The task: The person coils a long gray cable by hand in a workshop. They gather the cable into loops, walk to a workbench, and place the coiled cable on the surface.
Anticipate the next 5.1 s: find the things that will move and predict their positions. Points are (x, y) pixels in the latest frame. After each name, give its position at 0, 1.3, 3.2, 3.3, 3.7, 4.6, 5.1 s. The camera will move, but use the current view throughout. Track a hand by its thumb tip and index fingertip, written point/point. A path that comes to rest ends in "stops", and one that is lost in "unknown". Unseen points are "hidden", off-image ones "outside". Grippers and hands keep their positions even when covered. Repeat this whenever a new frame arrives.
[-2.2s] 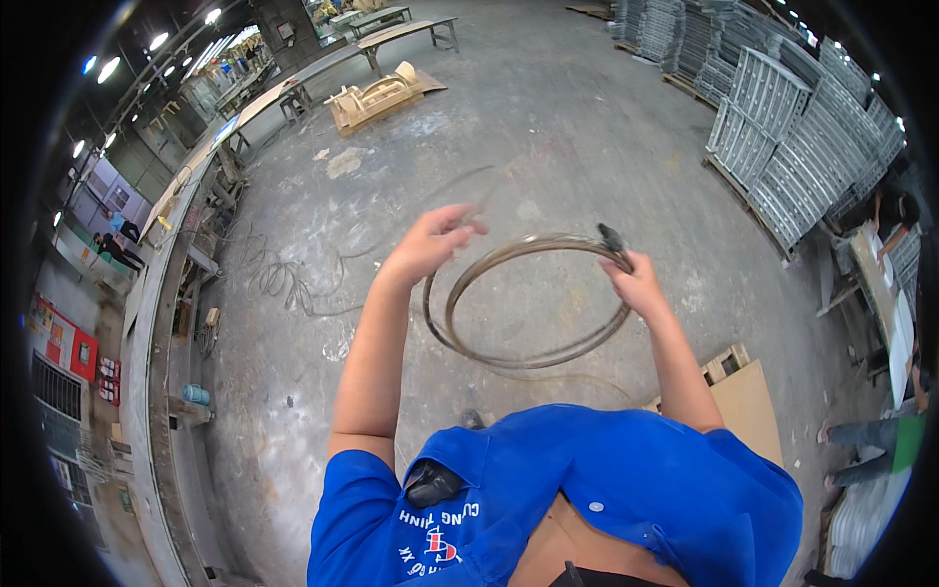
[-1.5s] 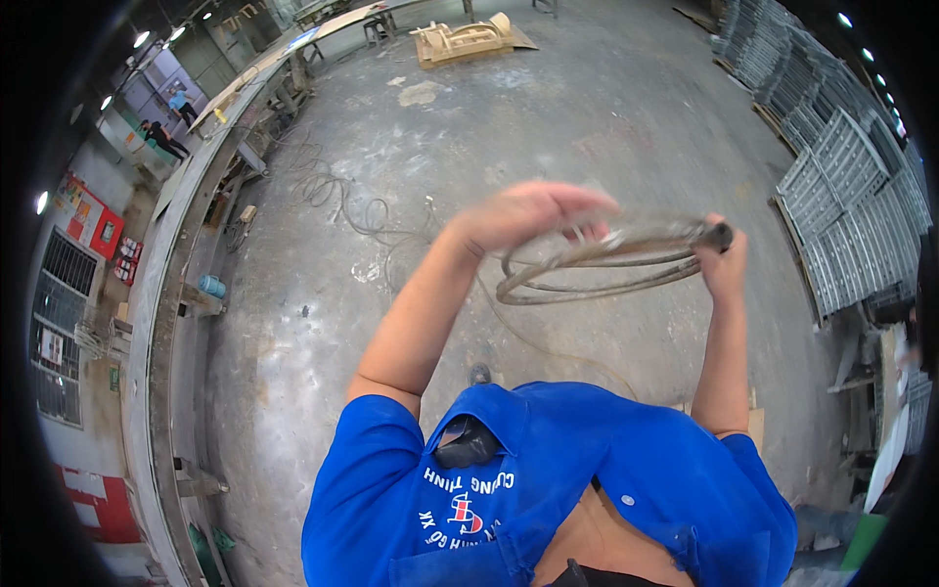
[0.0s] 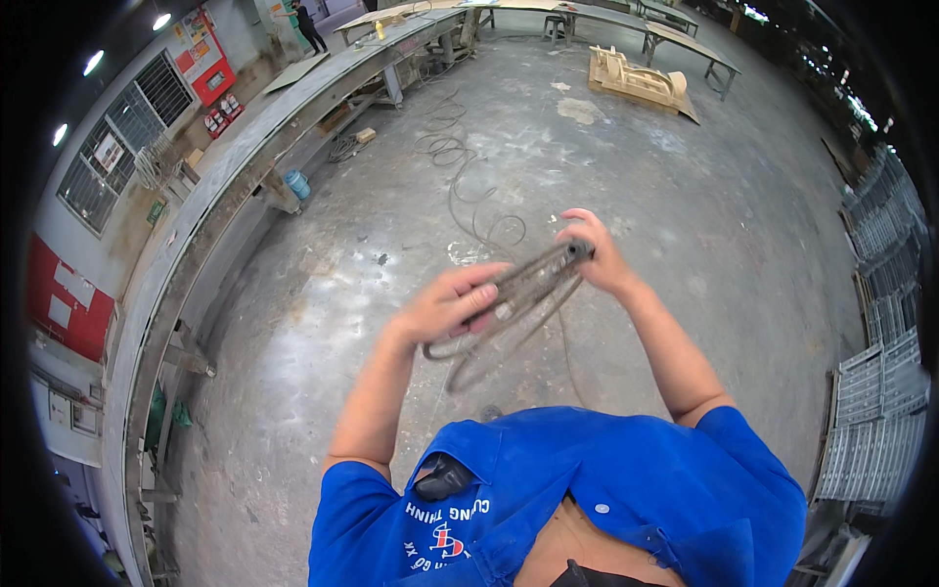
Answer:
long gray cable: (511, 305) (649, 149) (758, 43) (745, 46) (637, 67) (544, 58) (541, 42)
left hand: (492, 282)/(509, 269) (608, 77)/(614, 82) (567, 123)/(568, 125) (549, 115)/(552, 113) (457, 75)/(449, 78) (520, 38)/(521, 40) (530, 18)/(527, 21)
right hand: (569, 251)/(560, 232) (707, 161)/(707, 159) (802, 51)/(800, 55) (790, 60)/(788, 63) (662, 69)/(665, 73) (543, 49)/(539, 40) (533, 27)/(528, 12)

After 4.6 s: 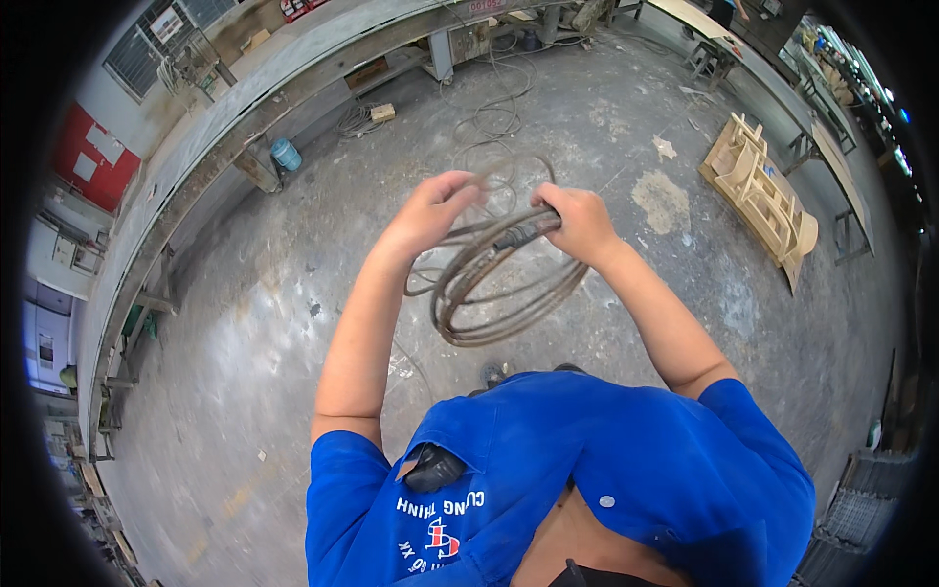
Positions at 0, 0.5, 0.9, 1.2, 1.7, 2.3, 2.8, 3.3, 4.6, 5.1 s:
long gray cable: (506, 279) (515, 239) (549, 196) (605, 109) (744, 201) (512, 230) (519, 221) (719, 95) (509, 242) (583, 151)
left hand: (477, 192)/(488, 189) (539, 131)/(539, 127) (568, 98)/(566, 101) (483, 173)/(481, 206) (448, 183)/(460, 191) (460, 175)/(462, 167) (435, 148)/(470, 149) (528, 219)/(549, 245) (477, 179)/(489, 174) (422, 135)/(441, 143)
right hand: (544, 224)/(543, 201) (539, 160)/(539, 110) (588, 118)/(586, 98) (731, 56)/(727, 69) (799, 200)/(796, 218) (579, 187)/(582, 170) (614, 156)/(609, 126) (803, 160)/(798, 169) (585, 178)/(586, 147) (693, 95)/(704, 98)

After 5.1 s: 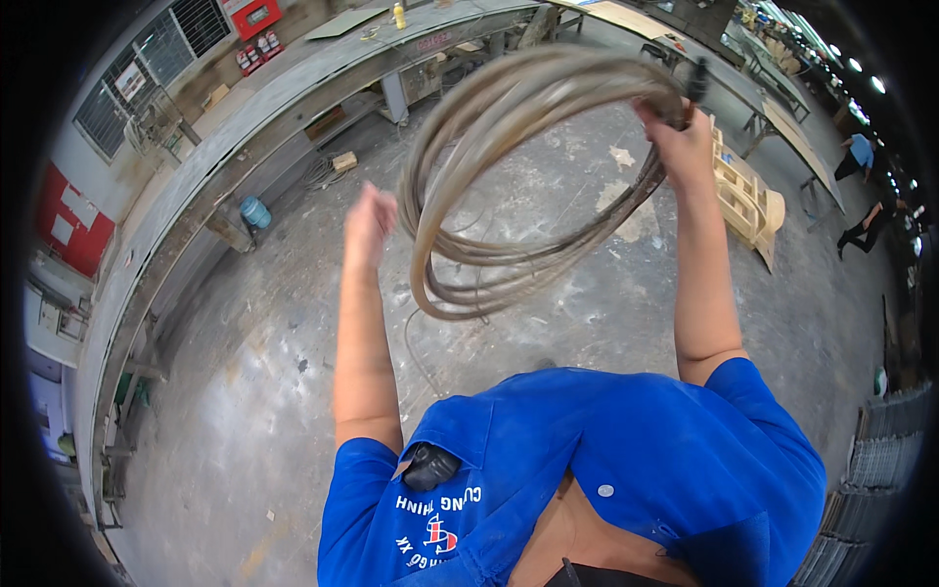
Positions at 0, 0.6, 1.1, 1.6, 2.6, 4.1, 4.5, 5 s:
long gray cable: (540, 179) (661, 193) (555, 273) (518, 234) (699, 112) (627, 102) (606, 57) (640, 40)
left hand: (385, 185)/(404, 190) (428, 232)/(448, 231) (433, 204)/(435, 204) (456, 183)/(474, 168) (566, 238)/(560, 220) (609, 79)/(615, 82) (601, 44)/(607, 46) (573, 103)/(572, 117)
right hand: (636, 106)/(647, 107) (746, 204)/(747, 215) (620, 255)/(626, 241) (580, 179)/(574, 119) (817, 125)/(811, 124) (635, 109)/(641, 113) (618, 73)/(624, 69) (672, 27)/(670, 26)

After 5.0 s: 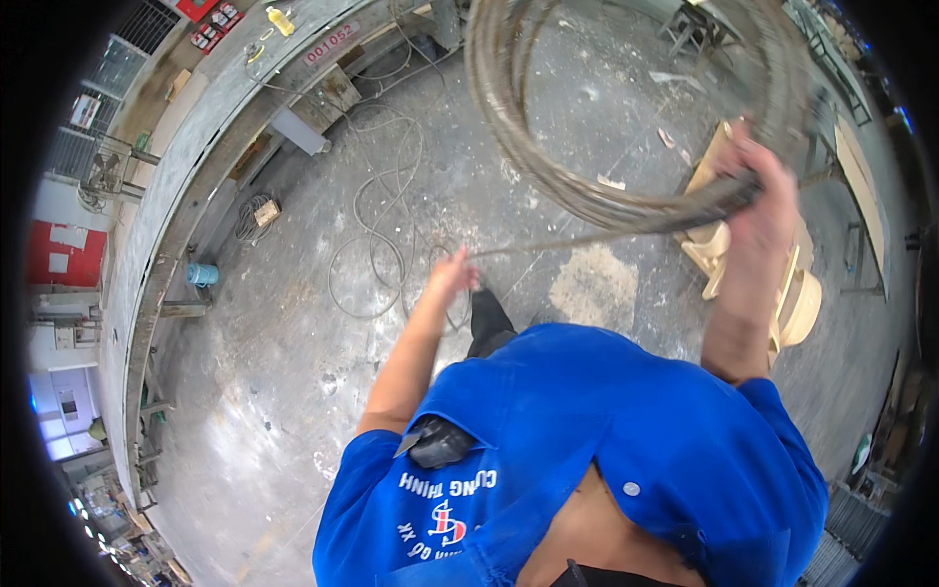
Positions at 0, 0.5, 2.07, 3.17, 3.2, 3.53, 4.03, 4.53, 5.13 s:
long gray cable: (638, 110) (783, 115) (481, 191) (818, 32) (806, 39) (660, 105) (534, 109) (630, 87) (830, 196)
left hand: (465, 244)/(471, 255) (362, 228)/(363, 227) (541, 52)/(534, 60) (397, 157)/(392, 175) (376, 144)/(371, 167) (474, 29)/(483, 47) (568, 63)/(557, 52) (450, 190)/(442, 196) (459, 224)/(461, 246)
right hand: (746, 144)/(740, 116) (866, 225)/(870, 204) (571, 84)/(584, 40) unknown

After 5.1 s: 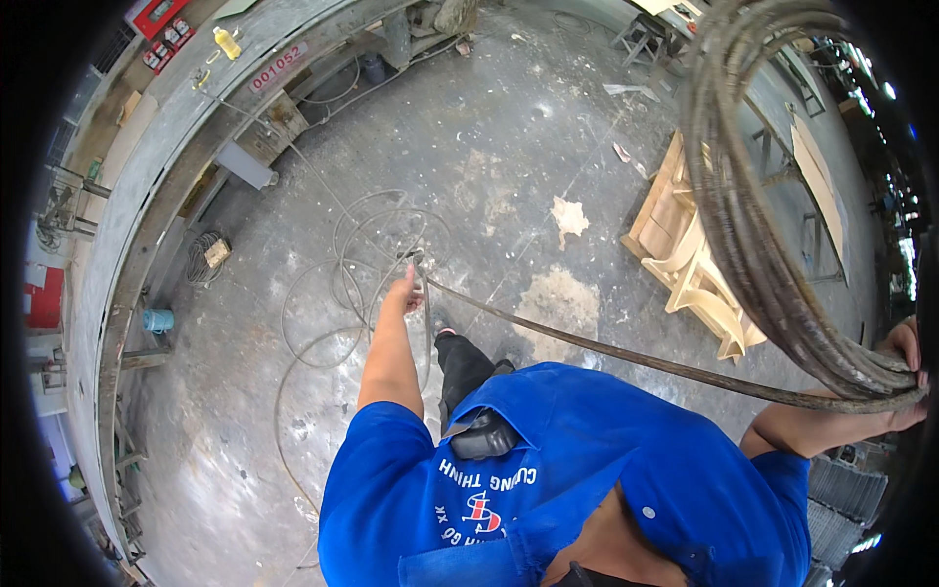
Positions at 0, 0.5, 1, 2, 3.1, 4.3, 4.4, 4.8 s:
long gray cable: (800, 220) (843, 266) (868, 335) (839, 240) (811, 269) (653, 258) (656, 273) (659, 214)
small metal air tool: (409, 255) (409, 255) (387, 287) (353, 337) (392, 369) hidden hidden hidden
left hand: (420, 268)/(423, 289) (433, 253)/(435, 267) (443, 246)/(436, 244) (360, 357)/(366, 358) (373, 376)/(377, 378) (484, 62)/(476, 70) (508, 53)/(500, 60) (510, 9)/(504, 16)

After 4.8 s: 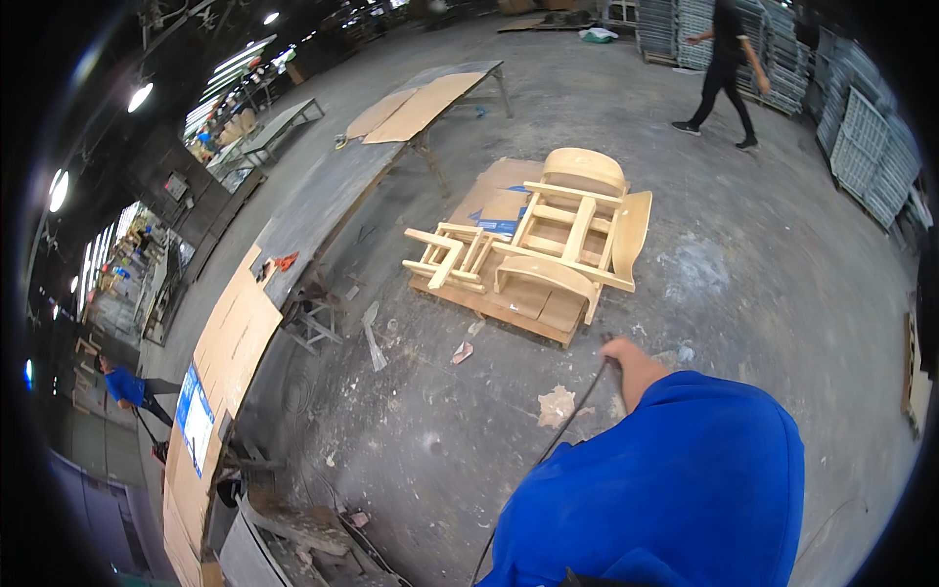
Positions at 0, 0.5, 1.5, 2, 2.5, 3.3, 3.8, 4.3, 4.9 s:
long gray cable: (610, 357) (485, 386) (314, 458) (304, 478) (300, 484) (254, 442) (195, 439) (227, 503) (241, 511)
left hand: (378, 543)/(386, 546) outside outside outside outside outside outside outside (211, 534)/(207, 529)
right hand: (600, 358)/(608, 354) (491, 341)/(494, 345) (347, 415)/(347, 410) (350, 420)/(353, 420) (335, 432)/(338, 433) (271, 389)/(274, 390) (206, 410)/(207, 405) (223, 479)/(225, 476) (244, 491)/(244, 489)

